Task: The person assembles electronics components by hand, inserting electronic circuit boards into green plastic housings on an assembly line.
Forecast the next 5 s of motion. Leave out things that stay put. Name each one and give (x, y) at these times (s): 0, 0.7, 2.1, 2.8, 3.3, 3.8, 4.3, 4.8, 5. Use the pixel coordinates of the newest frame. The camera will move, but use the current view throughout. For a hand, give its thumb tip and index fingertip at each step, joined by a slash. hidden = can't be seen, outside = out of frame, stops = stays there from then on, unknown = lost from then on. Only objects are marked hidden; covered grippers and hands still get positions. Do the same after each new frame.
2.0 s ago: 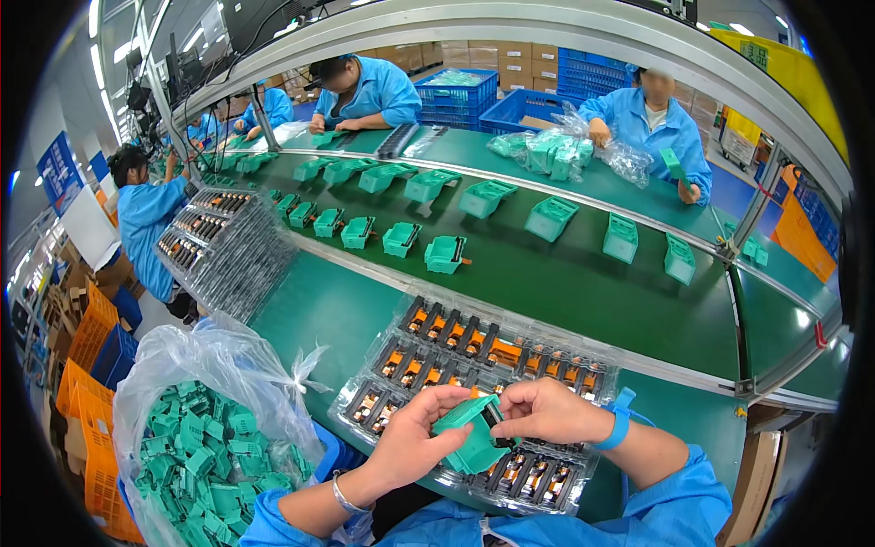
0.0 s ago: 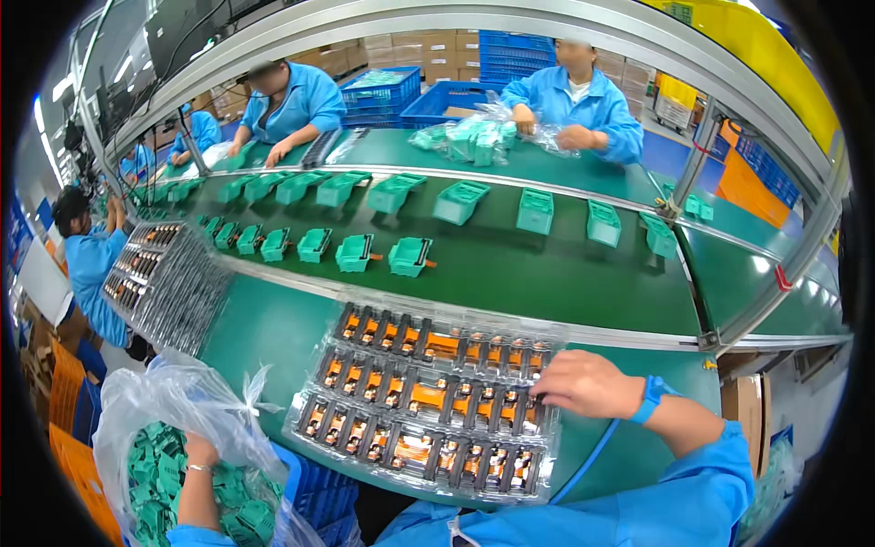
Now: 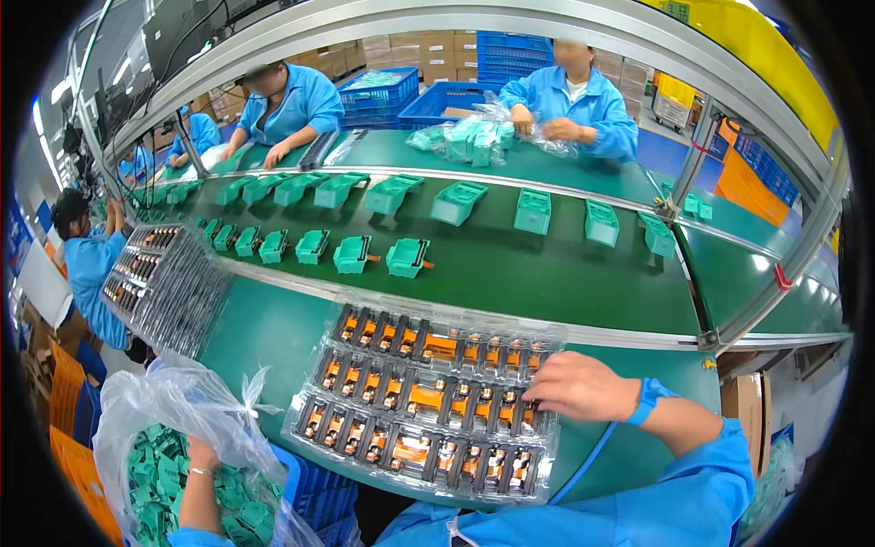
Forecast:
green plastic housing: hidden (190, 456) (402, 408) (427, 322) (436, 271) (416, 264) stops
black circuit board with orange ribbon: (529, 410) (498, 362) (432, 398) (446, 308) (456, 265) stops
left hand: (221, 447)/(213, 437) (200, 466)/(200, 448) (410, 438)/(392, 423) (319, 477)/(307, 464) outside/(243, 527) (236, 541)/(228, 523) (248, 500)/(240, 471) (295, 448)/(295, 415) (305, 439)/(307, 406)
right hand: (547, 408)/(535, 397) (502, 373)/(499, 364) (436, 406)/(438, 393) (468, 331)/(458, 321) (450, 263)/(458, 262) (485, 268)/(485, 263) (541, 375)/(535, 360) (509, 449)/(501, 439) (497, 463)/(488, 449)

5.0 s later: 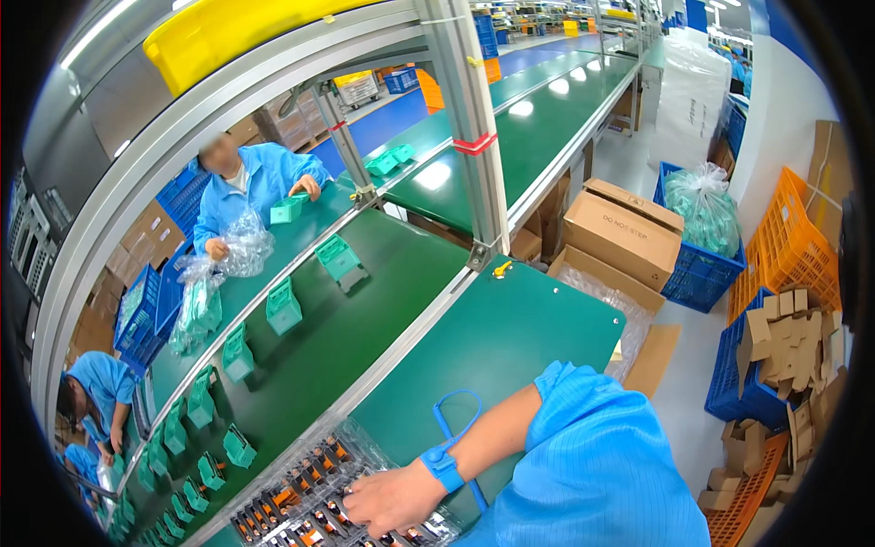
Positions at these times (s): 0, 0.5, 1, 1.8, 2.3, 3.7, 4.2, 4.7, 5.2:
black circuit board with orange ribbon: hidden hidden hidden (309, 465) (262, 529) (256, 506) outside outside (255, 530)
right hand: (400, 533)/(381, 531) (405, 540)/(395, 538) (382, 541)/(377, 543) (331, 471)/(324, 465) (324, 518)/(307, 507) (291, 515)/(287, 507) (306, 543)/(300, 533) (315, 544)/(312, 535) (289, 519)/(286, 513)

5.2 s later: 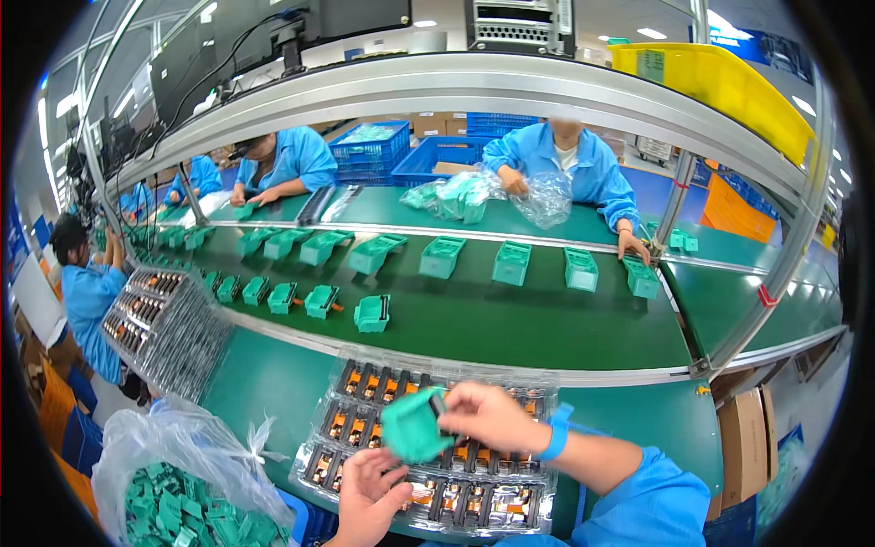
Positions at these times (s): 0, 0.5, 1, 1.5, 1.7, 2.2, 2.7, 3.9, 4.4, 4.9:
green plastic housing: (414, 425) (448, 327) (406, 323) stops
black circuit board with orange ribbon: (439, 409) (466, 320) (422, 319) stops
green plastic housing: hidden hidden hidden hidden hidden (266, 501) (373, 462) (383, 447) (387, 453) (395, 435)
black circuit board with orange ribbon: hidden hidden hidden hidden hidden hidden (486, 431) (400, 421) (404, 439) (412, 426)
left hand: (405, 487)/(388, 456) (261, 478)/(217, 437) (208, 457)/(205, 441) (261, 536)/(247, 518) (239, 529)/(231, 514) (249, 496)/(241, 462) (363, 466)/(360, 444) (386, 471)/(362, 433) (390, 475)/(369, 437) (345, 433)/(304, 397)
right hand: (443, 418)/(444, 411) (468, 321)/(473, 321) (493, 311)/(490, 310) (500, 356)/(495, 354) (520, 375)/(516, 372) (523, 443)/(511, 437) (490, 447)/(483, 438) (419, 439)/(418, 422) (418, 442)/(417, 432) (427, 426)/(434, 417)

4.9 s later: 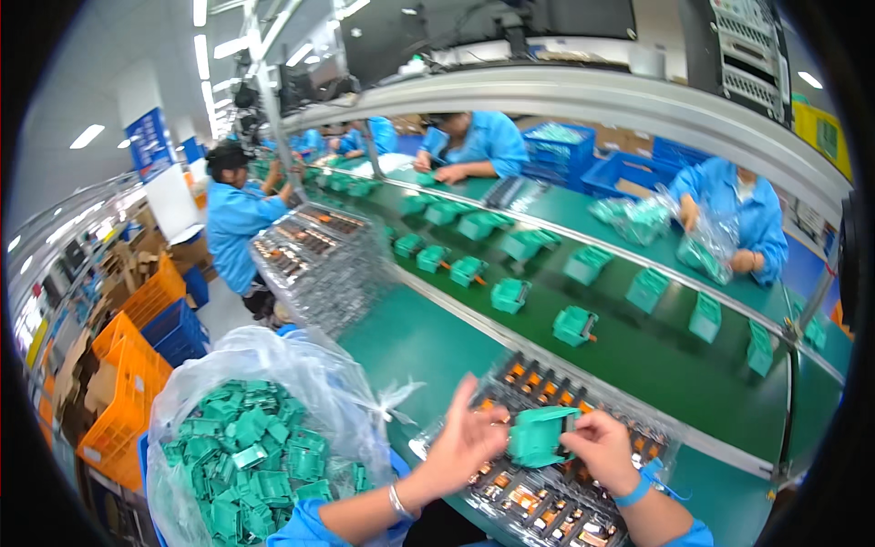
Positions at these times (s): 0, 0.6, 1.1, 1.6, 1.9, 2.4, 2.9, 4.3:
green plastic housing: (539, 436) (610, 347) (589, 336) stops
black circuit board with orange ribbon: (567, 433) (631, 349) (604, 339) stops
green plastic housing: hidden hidden hidden hidden (275, 401) (282, 440) (440, 378) (508, 432)
black circuit board with orange ribbon: hidden hidden hidden hidden hidden hidden (555, 350) (544, 425)
left hand: (492, 420)/(462, 373) (299, 449)/(298, 433) (248, 426)/(244, 411) (293, 415)/(292, 408) (269, 412)/(259, 384) (282, 434)/(286, 433) (448, 412)/(464, 406) (502, 457)/(496, 440)
right hand: (564, 436)/(573, 430) (625, 345)/(631, 348) (629, 336)/(633, 330) (602, 427)/(598, 422) (606, 435)/(604, 428) (570, 407)/(567, 400) (574, 372)/(576, 359) (546, 438)/(552, 424)

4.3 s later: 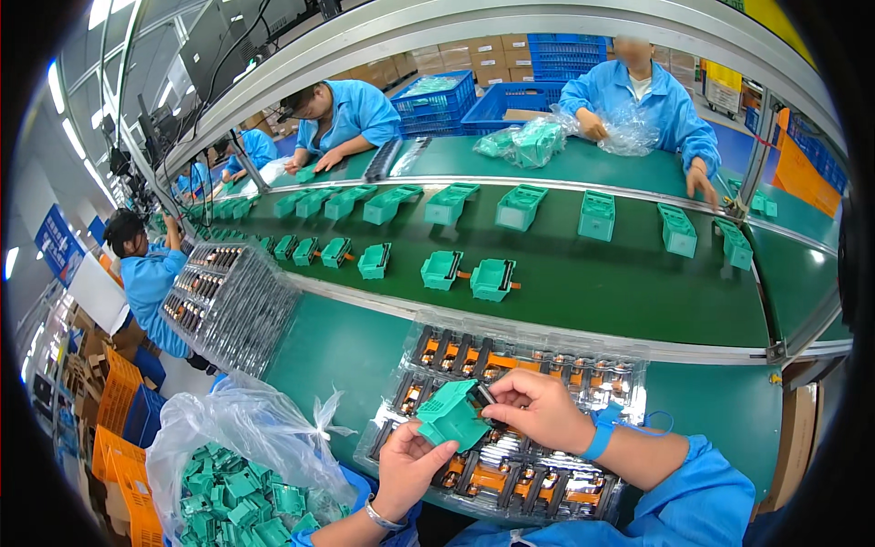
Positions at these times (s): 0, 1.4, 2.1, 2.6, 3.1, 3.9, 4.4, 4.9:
green plastic housing: (453, 414) (552, 285) (501, 282) stops
black circuit board with orange ribbon: (484, 398) (572, 277) (519, 279) stops
green plastic housing: hidden hidden (202, 473) hidden hidden (446, 402) (457, 408) (468, 425)
black circuit board with orange ribbon: hidden hidden hidden hidden hidden (506, 361) (484, 389) (490, 410)
left hand: (451, 445)/(437, 430) (270, 480)/(256, 466) (211, 481)/(202, 476) (341, 451)/(346, 429) (461, 453)/(461, 429) (434, 431)/(425, 417) (448, 438)/(436, 423) (456, 450)/(442, 434)
right hand: (489, 413)/(491, 396) (564, 277)/(575, 278) (522, 360)/(514, 351) (454, 369)/(468, 347) (435, 398)/(465, 401) (511, 377)/(505, 353) (493, 405)/(495, 390) (493, 413)/(494, 406)

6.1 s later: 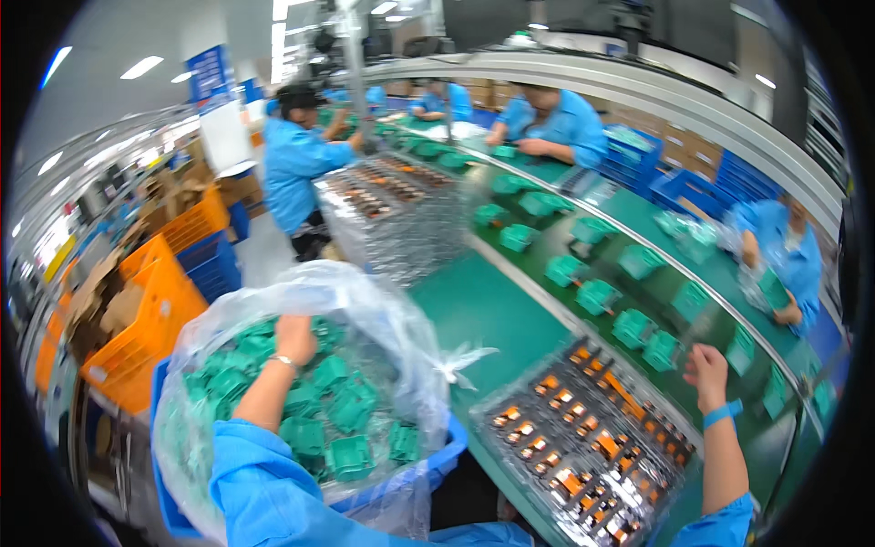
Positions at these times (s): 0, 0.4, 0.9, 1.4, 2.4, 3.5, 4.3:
green plastic housing: hidden (306, 324) (377, 417) (557, 431) (573, 436) (595, 416) (653, 345)
black circuit board with orange ribbon: hidden hidden hidden (646, 377) (603, 421) (620, 414) (667, 350)
left hand: (305, 335)/(305, 317) (301, 344)/(313, 331) (367, 401)/(366, 373) (557, 420)/(559, 403) (565, 435)/(565, 410) (553, 442)/(556, 404) (358, 421)/(348, 387)
right hand: (694, 349)/(691, 350) (654, 408)/(653, 398) (576, 377)/(588, 375) (650, 381)/(643, 369) (603, 432)/(604, 426) (619, 419)/(624, 409) (666, 347)/(670, 347)

